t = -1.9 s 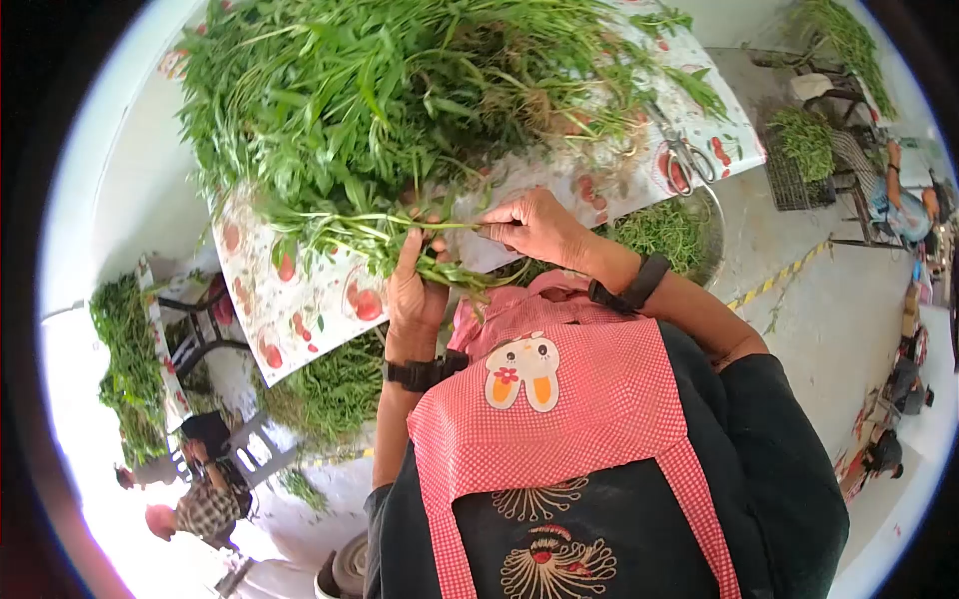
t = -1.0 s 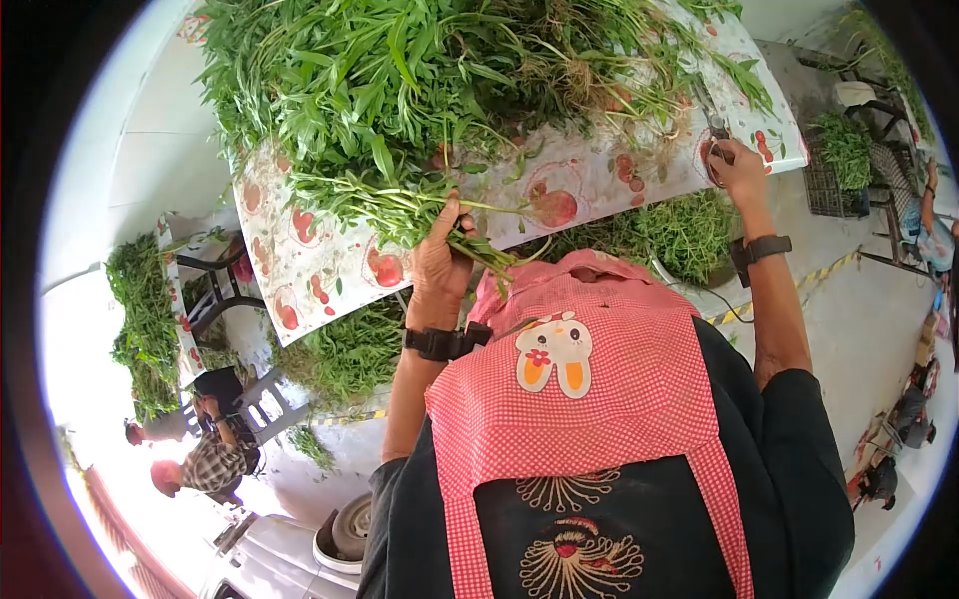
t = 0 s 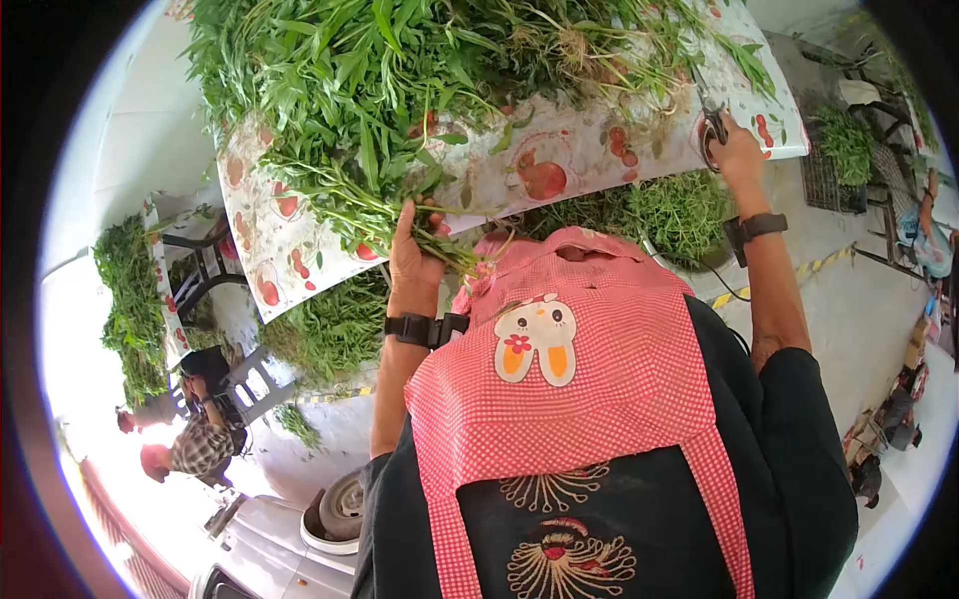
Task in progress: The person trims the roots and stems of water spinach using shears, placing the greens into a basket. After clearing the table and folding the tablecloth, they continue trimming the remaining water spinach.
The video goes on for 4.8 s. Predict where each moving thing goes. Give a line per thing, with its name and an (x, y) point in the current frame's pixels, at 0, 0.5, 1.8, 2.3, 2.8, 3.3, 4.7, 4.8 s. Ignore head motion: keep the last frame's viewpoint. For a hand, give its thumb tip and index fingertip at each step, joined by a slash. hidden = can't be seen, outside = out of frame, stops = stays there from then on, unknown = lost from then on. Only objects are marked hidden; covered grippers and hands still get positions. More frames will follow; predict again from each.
metal shears: (710, 123) (716, 135) (567, 175) (562, 181) (625, 199) (556, 203) (694, 144) (715, 122)
bunch of water spinach: (367, 213) (366, 206) (383, 215) (388, 203) (396, 203) (400, 203) (332, 218) (331, 217)
left hand: (407, 202)/(419, 200) (428, 201)/(442, 199) (416, 203)/(426, 199) (429, 190)/(444, 180) (434, 184)/(440, 180) (451, 181)/(457, 177) (383, 218)/(387, 223) (387, 217)/(390, 223)
right hand: (714, 142)/(720, 114) (708, 148)/(713, 134) (581, 193)/(575, 162) (591, 201)/(580, 174) (602, 208)/(595, 176) (554, 212)/(555, 227) (689, 161)/(700, 131) (712, 148)/(725, 124)

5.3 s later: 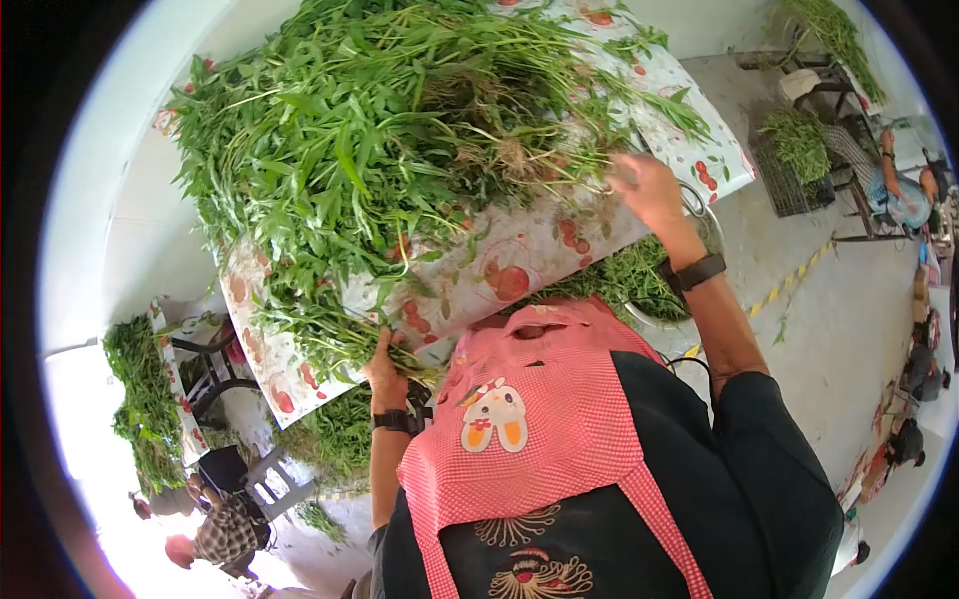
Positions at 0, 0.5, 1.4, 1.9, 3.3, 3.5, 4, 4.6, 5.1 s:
bunch of water spinach: (333, 329) (332, 327) (335, 329) (336, 333) (339, 326) (350, 318) (366, 324) (389, 314) (380, 318)
curved water spinach stalk: hidden hidden hidden (426, 265) (451, 245) (433, 257) (392, 278) (416, 284) (408, 276)
left hand: (386, 328)/(387, 332) (392, 330)/(384, 325) (392, 330)/(382, 323) (390, 330)/(378, 322) (373, 319)/(380, 314) (390, 316)/(393, 309) (410, 317)/(417, 309) (437, 317)/(437, 307) (436, 332)/(429, 313)
right hand: (611, 180)/(620, 161) (397, 157)/(410, 142) (511, 264)/(500, 240) (464, 239)/(461, 234) (509, 241)/(507, 246) (479, 256)/(468, 261) (423, 303)/(418, 307) (441, 309)/(443, 304) (417, 290)/(417, 289)

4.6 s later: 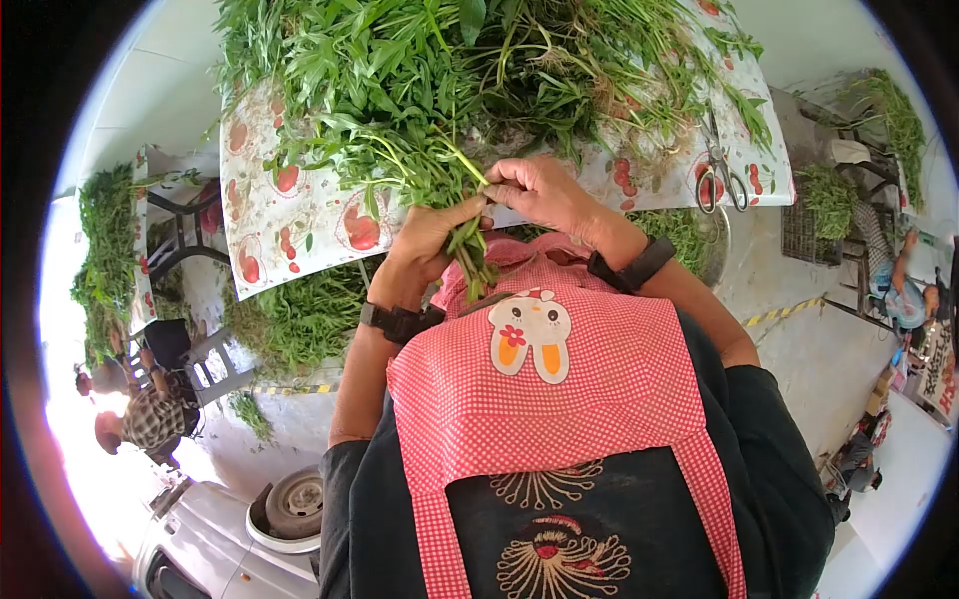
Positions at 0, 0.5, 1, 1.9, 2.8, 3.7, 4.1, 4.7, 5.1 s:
bunch of water spinach: (423, 180) (418, 176) (419, 182) (329, 250) (261, 420) (294, 341) (290, 344) (293, 346) (277, 336)
left hand: (479, 198)/(478, 189) (480, 210)/(477, 188) (476, 217)/(480, 192) (423, 309)/(416, 301) (275, 406)/(282, 407) (314, 326)/(317, 346) (310, 332)/(307, 349) (322, 330)/(313, 341) (307, 315)/(300, 343)
right hand: (486, 191)/(487, 188) (476, 157)/(471, 159) (449, 163)/(454, 150) (327, 267)/(311, 242) (266, 240)/(242, 230) (258, 249)/(252, 217) stops

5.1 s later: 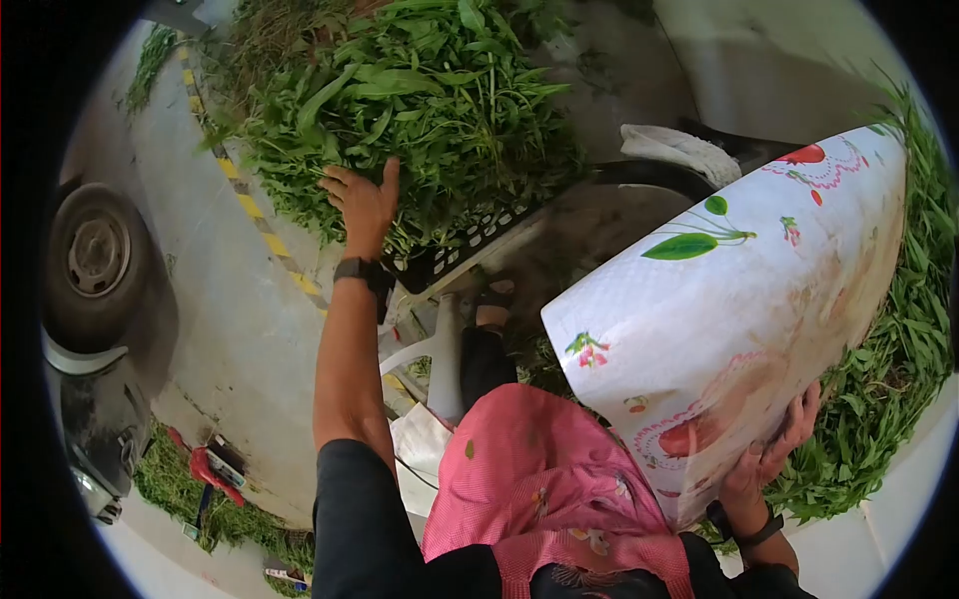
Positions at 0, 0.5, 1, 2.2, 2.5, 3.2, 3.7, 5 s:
thin water spinach stalk: hidden hidden hidden hidden hidden (720, 555) (724, 542) (673, 574)
left hand: (394, 167)/(322, 166) (384, 210)/(336, 177) (641, 476)/(609, 475) (745, 484)/(776, 462) (742, 477)/(774, 455) (751, 543)/(776, 521) (767, 563)/(761, 559) (737, 544)/(771, 539)
right hand: (759, 444)/(799, 394) (755, 441)/(797, 401) (759, 466)/(813, 442) (751, 542)/(756, 535) (732, 547)/(733, 542) (706, 563)/(718, 559) (697, 558)/(707, 555) (682, 576)/(699, 568)

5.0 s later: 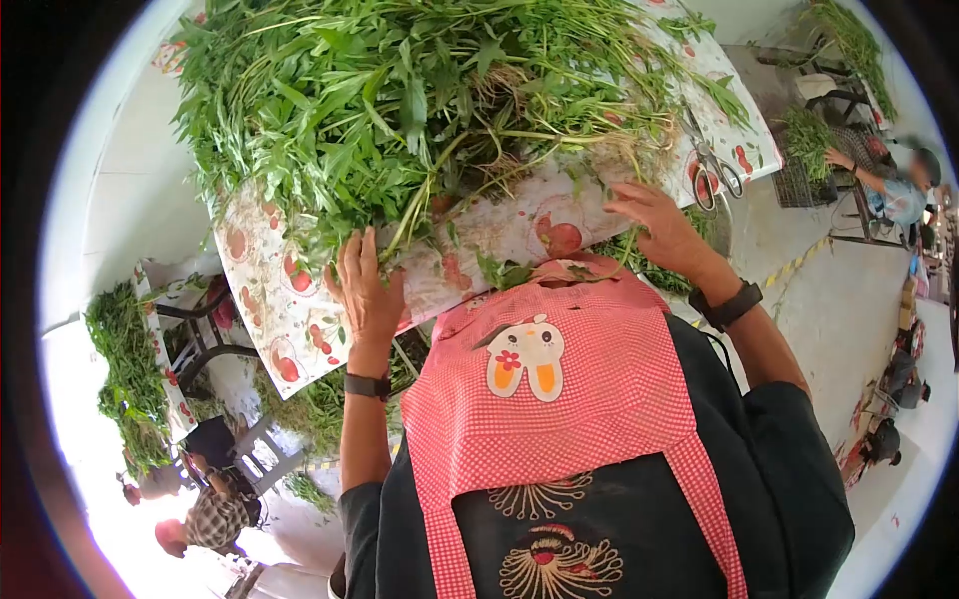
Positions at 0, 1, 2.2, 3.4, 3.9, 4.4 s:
metal shears: (707, 162) (707, 162) (703, 155) (642, 228) (595, 197) (612, 227)
thin water spinach stalk: (577, 270) (571, 261) (542, 201) (511, 243) (497, 229) (516, 272)
left hand: (392, 270)/(373, 231) (548, 273)/(555, 279) (512, 201)/(530, 198) (483, 231)/(513, 234) (455, 196)/(472, 191) (479, 236)/(492, 234)
right hand: (645, 227)/(614, 204) (593, 228)/(581, 240) (700, 183)/(707, 154) (642, 244)/(631, 239) (592, 206)/(586, 215) (601, 235)/(599, 245)

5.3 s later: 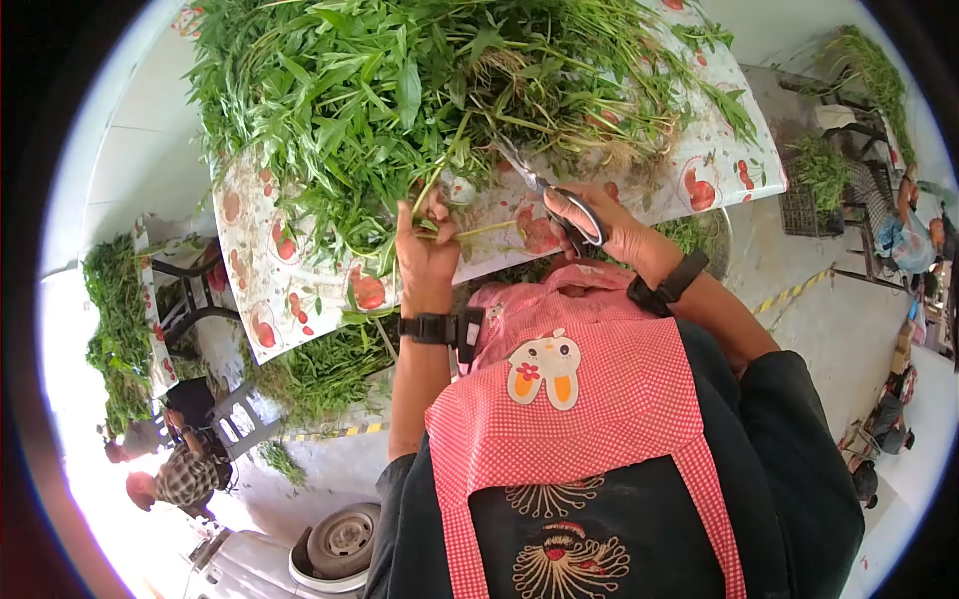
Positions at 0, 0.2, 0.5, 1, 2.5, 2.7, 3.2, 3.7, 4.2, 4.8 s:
metal shears: (547, 192) (537, 197) (533, 206) (521, 192) (504, 216) (504, 219) (509, 238) (517, 266) stops
thin water spinach stalk: (465, 234) (448, 235) (457, 278) (438, 282) (400, 308) (403, 318) (388, 296) (416, 272) (401, 264) (416, 286)
thick water spinach stalk: (429, 187) (431, 181) (440, 207) (431, 206) (406, 257) (406, 263) (394, 235) (423, 167) (441, 182) (452, 214)
left hand: (403, 204)/(422, 193) (392, 206)/(407, 203) (398, 240)/(414, 236) (379, 243)/(399, 238) (360, 248)/(374, 245) (368, 263)/(378, 258) (336, 236)/(354, 225) (387, 226)/(416, 214) (366, 227)/(407, 208) (392, 227)/(413, 225)
right hand: (548, 192)/(551, 220) (547, 197)/(550, 227) (538, 198)/(535, 230) (534, 183)/(542, 217) (530, 231)/(527, 195) (535, 236)/(530, 196) (523, 218)/(530, 191) (438, 222)/(437, 233) (446, 231)/(444, 245) (469, 270)/(465, 290)

